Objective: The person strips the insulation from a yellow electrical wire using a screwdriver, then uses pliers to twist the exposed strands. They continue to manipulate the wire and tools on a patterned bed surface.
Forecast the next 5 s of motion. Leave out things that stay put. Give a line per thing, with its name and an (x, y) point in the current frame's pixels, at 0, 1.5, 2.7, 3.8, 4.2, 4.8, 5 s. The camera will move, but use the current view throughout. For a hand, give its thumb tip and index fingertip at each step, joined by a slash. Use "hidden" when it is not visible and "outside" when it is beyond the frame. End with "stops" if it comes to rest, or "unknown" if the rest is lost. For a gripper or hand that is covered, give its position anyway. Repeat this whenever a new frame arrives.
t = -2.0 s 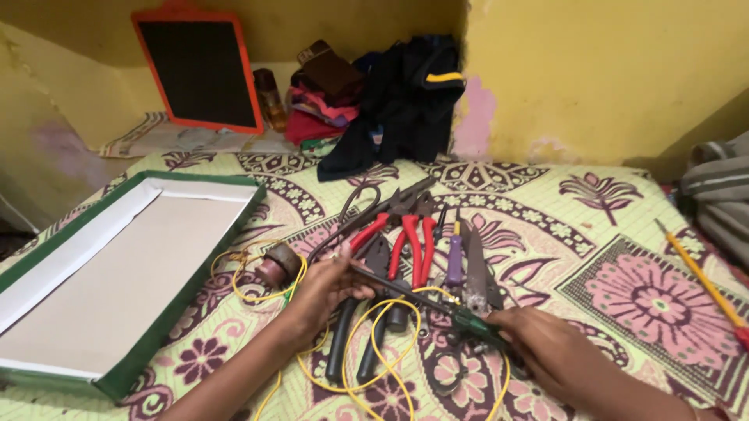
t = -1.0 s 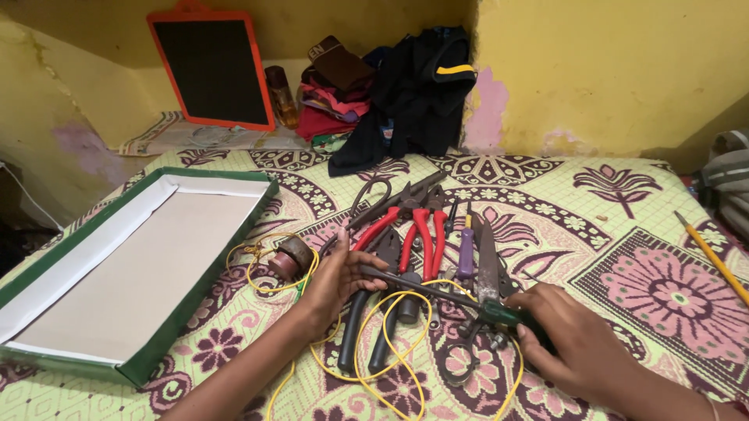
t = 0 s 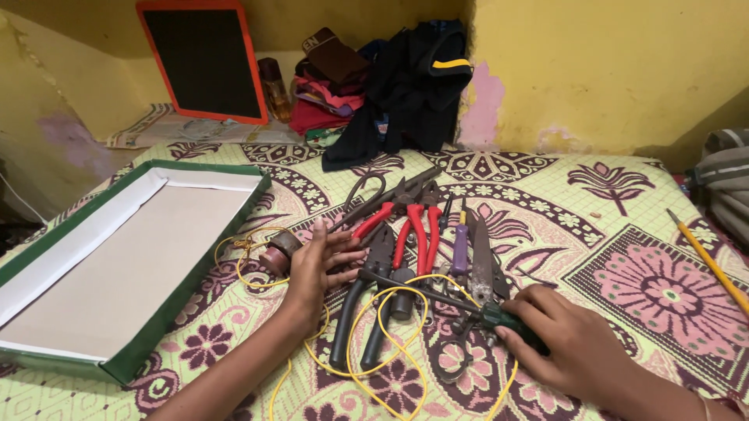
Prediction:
left hand: (316, 222)/(348, 235) (306, 220)/(343, 235) (365, 253)/(370, 249) (361, 246)/(373, 261) (349, 237)/(369, 264) (364, 249)/(371, 269) (364, 248)/(371, 270)
right hand: (504, 336)/(504, 305) (502, 338)/(506, 309) (501, 328)/(505, 306) (509, 320)/(512, 287) (508, 319)/(512, 287) (498, 336)/(501, 306) (500, 335)/(503, 302)

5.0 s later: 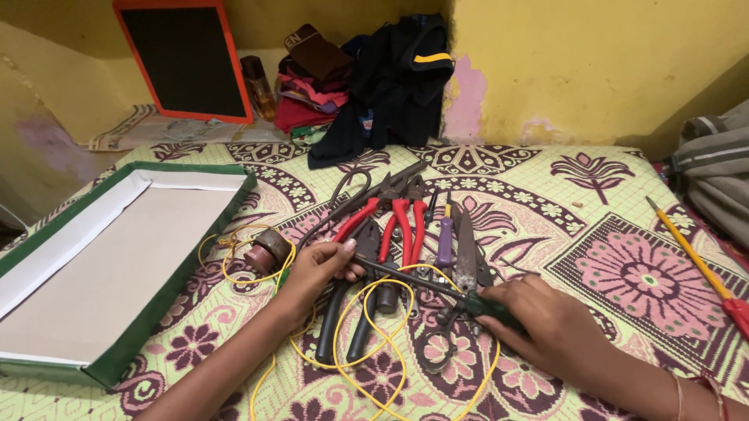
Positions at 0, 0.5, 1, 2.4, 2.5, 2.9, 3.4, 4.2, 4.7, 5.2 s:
green-handled screwdriver: (442, 290) (450, 286) (453, 281) (427, 296) (424, 300) (426, 291) (431, 279) (433, 269) (472, 259) (464, 265)
left hand: (350, 244)/(358, 265) (353, 250)/(364, 258) (344, 243)/(362, 252) (336, 240)/(345, 242) (334, 238)/(342, 241) (335, 240)/(340, 245) (330, 237)/(336, 248) (329, 236)/(336, 252) (367, 265)/(369, 281) (366, 263)/(367, 273)
right hand: (484, 325)/(487, 293) (490, 317)/(492, 280) (500, 310)/(497, 275) (488, 358)/(472, 335) (490, 366)/(466, 340) (491, 349)/(497, 302) (498, 321)/(492, 283) (503, 298)/(494, 275) (551, 247)/(545, 225) (511, 279)/(510, 246)

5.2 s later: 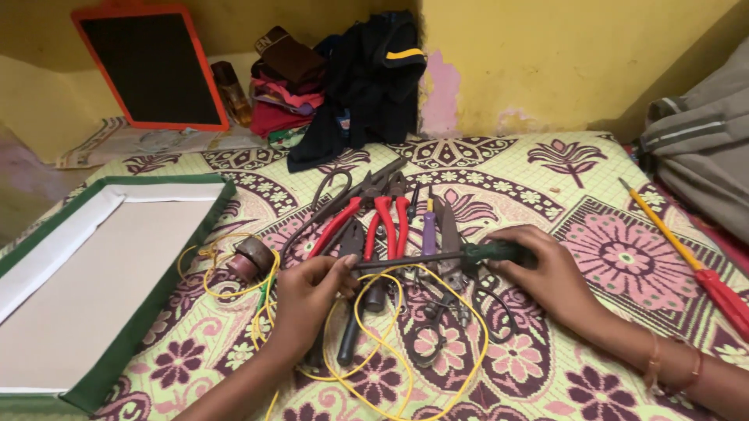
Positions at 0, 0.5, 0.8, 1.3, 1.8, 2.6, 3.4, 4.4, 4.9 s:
green-handled screwdriver: (445, 256) (447, 267) (461, 258) (473, 263) (476, 268) (480, 266) (441, 248) (434, 260) (428, 253)
left hand: (348, 262)/(351, 271) (404, 335)/(395, 317) (404, 346)/(425, 313) (389, 349)/(415, 314) (393, 341)/(435, 314) (393, 343)/(433, 310) (400, 331)/(437, 301) (381, 291)/(376, 258) (355, 288)/(365, 253)
right hand: (490, 265)/(487, 234) (488, 238)/(483, 214) (475, 227)/(465, 200) (461, 230)/(460, 207) (453, 236)/(457, 213) (455, 237)/(458, 212) (464, 243)/(467, 216) (462, 252)/(474, 218) (467, 251)/(478, 219)

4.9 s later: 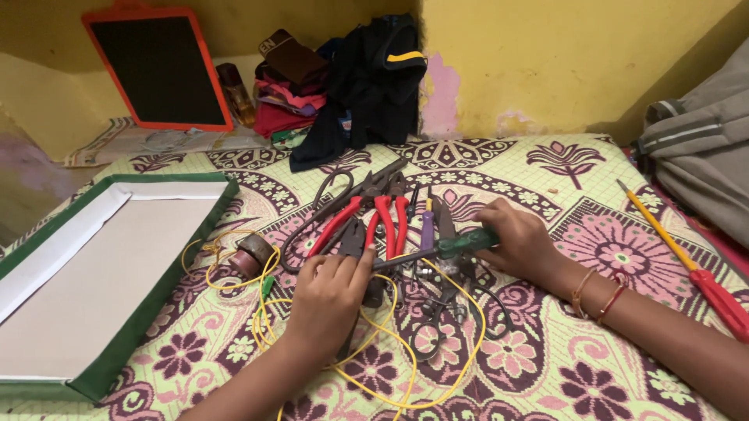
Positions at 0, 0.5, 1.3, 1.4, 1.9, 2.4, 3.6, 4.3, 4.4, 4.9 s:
green-handled screwdriver: (428, 251) (413, 269) (411, 293) (405, 293) (365, 299) (378, 298) (403, 279) (402, 275) (404, 277) (410, 264)
left hand: (356, 284)/(366, 249) (354, 271)/(354, 255) (355, 288)/(377, 252) (355, 291)/(379, 255) (355, 291)/(374, 258) (354, 292)/(374, 258) (352, 292)/(386, 245) stops
right hand: (467, 250)/(478, 219) (470, 292)/(462, 285) (425, 362)/(414, 327) (428, 351)/(410, 322) (412, 339)/(381, 322) (417, 356)/(377, 345) (417, 320)/(404, 282) (428, 325)/(409, 287) (427, 327)/(412, 290) (410, 314)/(420, 273)

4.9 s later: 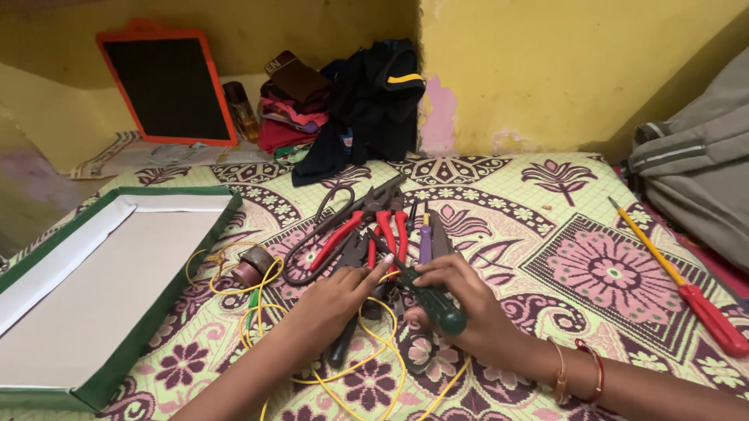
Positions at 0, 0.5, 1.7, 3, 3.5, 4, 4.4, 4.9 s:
green-handled screwdriver: (410, 277) (415, 269) (421, 256) (419, 256) (417, 259) (409, 264) (409, 260) (412, 256)
left hand: (351, 302)/(385, 256) (351, 302)/(384, 258) (340, 271)/(346, 262) (345, 271)/(341, 260) (346, 272)/(342, 262) (345, 272)/(342, 263) (346, 271)/(339, 263) (349, 273)/(334, 265)
right hand: (410, 326)/(419, 285) (422, 307)/(417, 275) (461, 243)/(474, 234) (480, 213)/(472, 209) (472, 226)/(447, 222) (445, 264)/(443, 256) (442, 267)/(442, 248) (446, 260)/(444, 239)

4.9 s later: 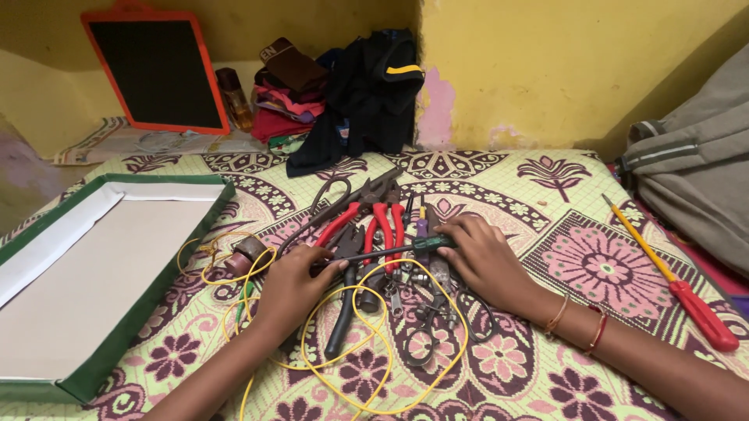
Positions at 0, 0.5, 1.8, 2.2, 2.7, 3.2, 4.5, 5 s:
green-handled screwdriver: (408, 248) (412, 239) (475, 214) (619, 262) (633, 258) (655, 273) (680, 286) (687, 288)
left hand: (344, 265)/(329, 256) (327, 252)/(326, 247) (327, 260)/(320, 229) (527, 333)/(538, 304) (637, 287)/(633, 275) (686, 303)/(676, 274) (699, 317)/(684, 282) (705, 320)/(683, 280)
right hand: (442, 252)/(440, 231) (447, 240)/(446, 223) (530, 240)/(535, 218) (671, 295)/(685, 279) (654, 318)/(670, 293) (720, 273)/(693, 257) (715, 288)/(694, 269) (726, 298)/(697, 271)

